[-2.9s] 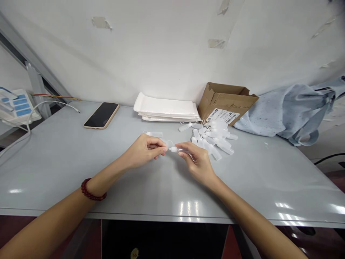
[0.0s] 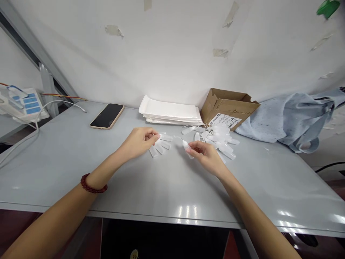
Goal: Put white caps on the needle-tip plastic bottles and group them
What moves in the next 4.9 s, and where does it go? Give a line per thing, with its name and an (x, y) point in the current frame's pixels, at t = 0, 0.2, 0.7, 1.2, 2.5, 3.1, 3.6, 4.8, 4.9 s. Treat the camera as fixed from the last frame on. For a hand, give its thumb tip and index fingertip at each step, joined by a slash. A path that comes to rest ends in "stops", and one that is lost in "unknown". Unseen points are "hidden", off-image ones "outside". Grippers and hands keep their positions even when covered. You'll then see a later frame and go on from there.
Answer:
translucent needle-tip plastic bottle: (188, 150) (187, 151) (186, 155) (188, 153) (187, 152) (184, 151) (181, 153) (178, 151) (178, 151)
left hand: (161, 137)/(159, 141) (167, 141)/(167, 140) (170, 142)/(171, 143) (172, 145)/(170, 149) (173, 144)/(171, 150) (172, 143)/(170, 148) (171, 145)/(170, 149) (169, 139)/(168, 144) (168, 139)/(167, 145)
right hand: (187, 148)/(187, 149) (187, 149)/(183, 151) (186, 152)/(182, 155) (189, 148)/(189, 160) (188, 147)/(186, 159) (186, 147)/(182, 157) (183, 149)/(178, 161) (181, 149)/(175, 160) (181, 150)/(173, 159)

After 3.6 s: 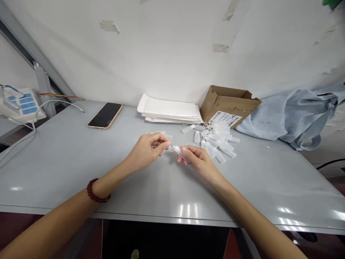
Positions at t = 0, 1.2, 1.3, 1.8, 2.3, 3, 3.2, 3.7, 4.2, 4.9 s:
translucent needle-tip plastic bottle: (181, 153) (177, 150) (178, 150) (178, 150) (178, 150) (179, 147) (179, 148) (170, 142) (167, 141) hidden
translucent needle-tip plastic bottle: hidden hidden hidden hidden hidden hidden hidden hidden (208, 134) (191, 139)
left hand: (171, 144)/(169, 148) (169, 138)/(167, 143) (168, 138)/(166, 144) (170, 141)/(169, 147) (171, 142)/(170, 148) (171, 139)/(170, 146) (170, 141)/(169, 148) (160, 133)/(155, 140) (151, 132)/(151, 133) (168, 138)/(169, 139)
right hand: (183, 148)/(178, 160) (181, 148)/(175, 159) (181, 149)/(173, 158) (181, 150)/(174, 158) (182, 149)/(174, 157) (183, 146)/(178, 155) (182, 147)/(179, 158) (199, 137)/(196, 132) (205, 136)/(201, 135) (197, 138)/(198, 140)

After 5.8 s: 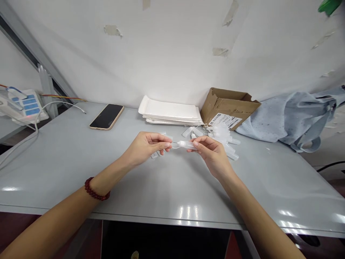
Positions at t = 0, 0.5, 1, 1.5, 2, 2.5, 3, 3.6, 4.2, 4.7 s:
translucent needle-tip plastic bottle: (186, 145) (185, 145) (183, 147) (181, 149) (181, 150) (180, 152) (183, 148) (181, 148) stops
left hand: (172, 144)/(171, 145) (172, 144)/(171, 145) (172, 145)/(170, 147) (170, 145)/(167, 145) (171, 149)/(167, 149) (171, 151)/(169, 152) (171, 146)/(170, 149) (171, 145)/(168, 152) (171, 148)/(167, 155) (173, 148)/(169, 156)
right hand: (194, 143)/(193, 144) (193, 143)/(193, 145) (191, 144)/(190, 146) (186, 150)/(184, 149) (187, 150)/(183, 150) (184, 151)/(180, 152) (190, 143)/(185, 149) (186, 146)/(186, 157) (184, 150)/(180, 154) (185, 149)/(180, 152)

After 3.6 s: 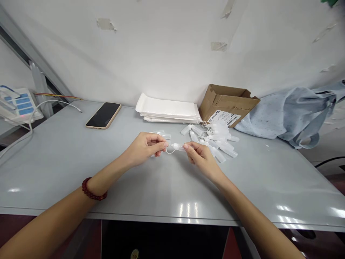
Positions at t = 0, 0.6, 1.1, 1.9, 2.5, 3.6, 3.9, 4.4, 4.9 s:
translucent needle-tip plastic bottle: (179, 147) (178, 148) (179, 149) (178, 149) (169, 142) hidden hidden hidden hidden
translucent needle-tip plastic bottle: (186, 129) (186, 129) (186, 129) (186, 129) (186, 129) (189, 140) (181, 150) (179, 154) (178, 154)
left hand: (169, 144)/(166, 151) (169, 147)/(166, 154) (171, 147)/(167, 154) (171, 147)/(167, 155) (159, 136)/(155, 144) (164, 136)/(162, 141) (166, 135)/(167, 142) (169, 140)/(167, 147) (169, 140)/(169, 146)
right hand: (184, 144)/(184, 155) (182, 149)/(178, 152) (183, 147)/(179, 151) (183, 149)/(177, 151) (183, 141)/(183, 132) (190, 140)/(190, 137) (183, 148)/(176, 146) (179, 152)/(173, 153) (178, 152)/(172, 152)

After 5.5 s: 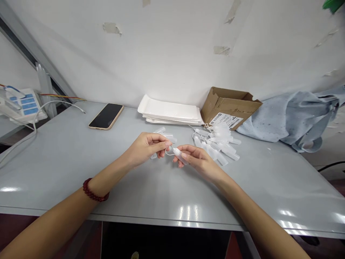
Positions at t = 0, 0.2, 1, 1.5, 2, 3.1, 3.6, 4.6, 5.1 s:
translucent needle-tip plastic bottle: (181, 155) (180, 156) (179, 160) (179, 158) (177, 154) (177, 155) (178, 153) (161, 140) hidden
left hand: (172, 143)/(171, 149) (172, 143)/(170, 149) (174, 146)/(172, 153) (172, 143)/(169, 150) (169, 141)/(167, 148) (171, 145)/(169, 151) (172, 145)/(173, 146) (155, 130)/(154, 131) (151, 127)/(150, 121)
right hand: (182, 153)/(175, 152) (181, 154)/(177, 150) (179, 156)/(179, 151) (180, 154)/(180, 151) (178, 154)/(173, 161) (176, 155)/(173, 163) (177, 155)/(173, 160) (197, 143)/(195, 139) (197, 146)/(197, 143)

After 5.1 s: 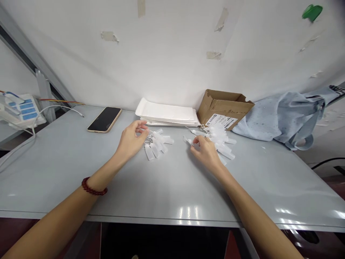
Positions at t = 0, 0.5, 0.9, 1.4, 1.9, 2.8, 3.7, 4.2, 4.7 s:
translucent needle-tip plastic bottle: (194, 144) (186, 147) (184, 150) (181, 151) (181, 151) (180, 151) (179, 152) (178, 148) (178, 148)
left hand: (149, 129)/(148, 123) (166, 142)/(167, 142) (169, 147)/(168, 152) (170, 146)/(169, 154) (170, 146)/(169, 153) (170, 146)/(168, 153) (170, 148)/(168, 156) (167, 143)/(166, 149) (169, 147)/(165, 155)
right hand: (194, 146)/(193, 144) (188, 145)/(190, 144) (184, 148)/(185, 147) (182, 150)/(182, 149) (182, 149)/(182, 149) (181, 149)/(182, 146) (179, 150)/(182, 147) (179, 150)/(178, 149) (183, 147)/(175, 151)

